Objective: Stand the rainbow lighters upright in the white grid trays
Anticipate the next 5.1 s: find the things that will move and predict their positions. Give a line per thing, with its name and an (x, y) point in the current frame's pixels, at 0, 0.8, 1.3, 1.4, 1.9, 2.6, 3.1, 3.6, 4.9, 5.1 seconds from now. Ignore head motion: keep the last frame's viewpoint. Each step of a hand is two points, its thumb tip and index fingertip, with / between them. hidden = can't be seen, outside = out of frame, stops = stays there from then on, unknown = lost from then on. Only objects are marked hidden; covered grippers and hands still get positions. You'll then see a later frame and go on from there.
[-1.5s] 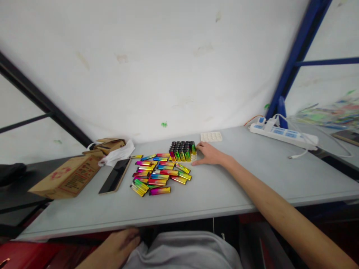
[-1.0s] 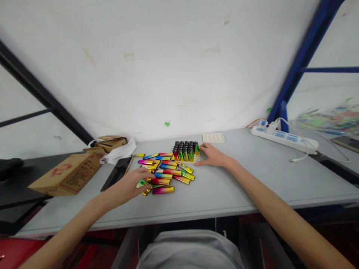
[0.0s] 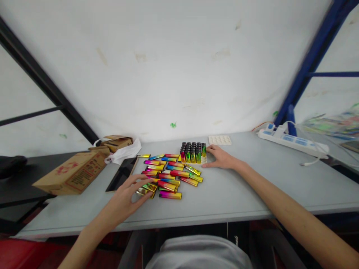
red and gold lighter: hidden (154, 156) (171, 145) (170, 146) (173, 149) (173, 150) (177, 145) (203, 151) stops
left hand: (150, 192)/(154, 180) (152, 147)/(152, 152) (174, 135)/(173, 150) (175, 138)/(170, 152) (182, 144)/(174, 154) (181, 146)/(175, 156) (183, 140)/(178, 142) (207, 151)/(207, 148) (207, 154)/(207, 152) (205, 154)/(208, 147)

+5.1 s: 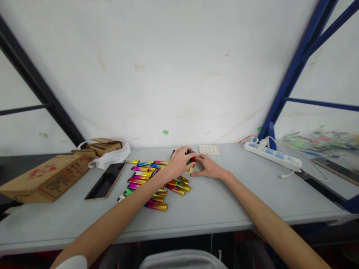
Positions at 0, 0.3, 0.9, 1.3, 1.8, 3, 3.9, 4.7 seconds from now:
blue and gold lighter: hidden hidden (159, 166) (158, 163) (151, 153) hidden (187, 150) (193, 159)
left hand: (194, 163)/(198, 156) (182, 152)/(184, 151) (154, 166)/(154, 165) (153, 163)/(152, 161) (155, 144)/(154, 147) unknown

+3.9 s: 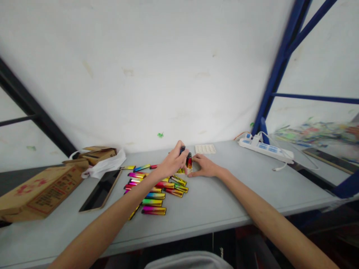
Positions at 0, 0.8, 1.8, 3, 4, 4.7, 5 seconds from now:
blue and gold lighter: (182, 152) (189, 160) (190, 164) (190, 164) (190, 164) hidden hidden
pink-red and gold lighter: hidden hidden hidden (147, 154) (162, 162) (189, 166) (190, 167)
left hand: (191, 150)/(186, 153) (196, 166)/(193, 163) (163, 154)/(165, 155) (148, 144)/(149, 145) (165, 150)/(167, 156) (192, 165)/(192, 163) (191, 166)/(191, 164)

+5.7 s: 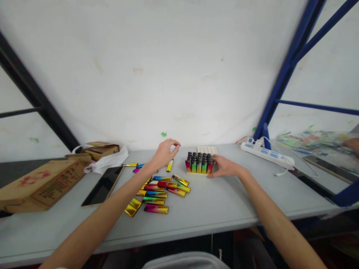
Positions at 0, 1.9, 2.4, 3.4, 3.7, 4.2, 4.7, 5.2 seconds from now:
white grid tray: (200, 172) (206, 160) stops
white grid tray: (208, 150) (178, 164) (180, 162) (179, 169) stops
silver and gold lighter: (181, 180) (181, 180) (170, 177) (159, 166) (156, 165) (155, 164) (163, 152) (171, 161)
left hand: (180, 147)/(182, 148) (150, 174)/(153, 170) (175, 181)/(176, 181) (162, 155)/(165, 167) (159, 158)/(158, 169) (158, 157)/(159, 168) (164, 146)/(166, 154) (173, 159)/(174, 159)
right hand: (208, 177)/(207, 165) (189, 171)/(191, 172) (191, 171)/(187, 167) (188, 180)/(186, 165) stops

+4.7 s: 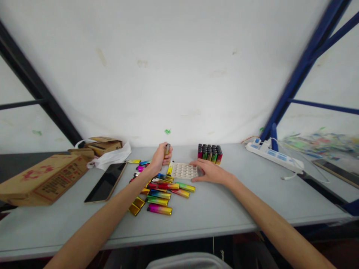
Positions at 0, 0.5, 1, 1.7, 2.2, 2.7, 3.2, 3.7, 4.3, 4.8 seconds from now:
silver and gold lighter: (167, 151) (175, 160) stops
silver and gold lighter: (170, 169) (170, 169) (170, 169) (169, 164) (163, 154) (165, 157) (164, 157) (165, 156) (172, 160) (174, 163)
left hand: (168, 144)/(170, 152) (177, 158)/(177, 158) (177, 161)/(177, 161) (173, 167)/(174, 162) (165, 145)/(169, 153) (168, 148)/(167, 160) (172, 152)/(165, 161) (173, 150)/(169, 157) (178, 160)/(178, 158) (178, 161)/(179, 160)

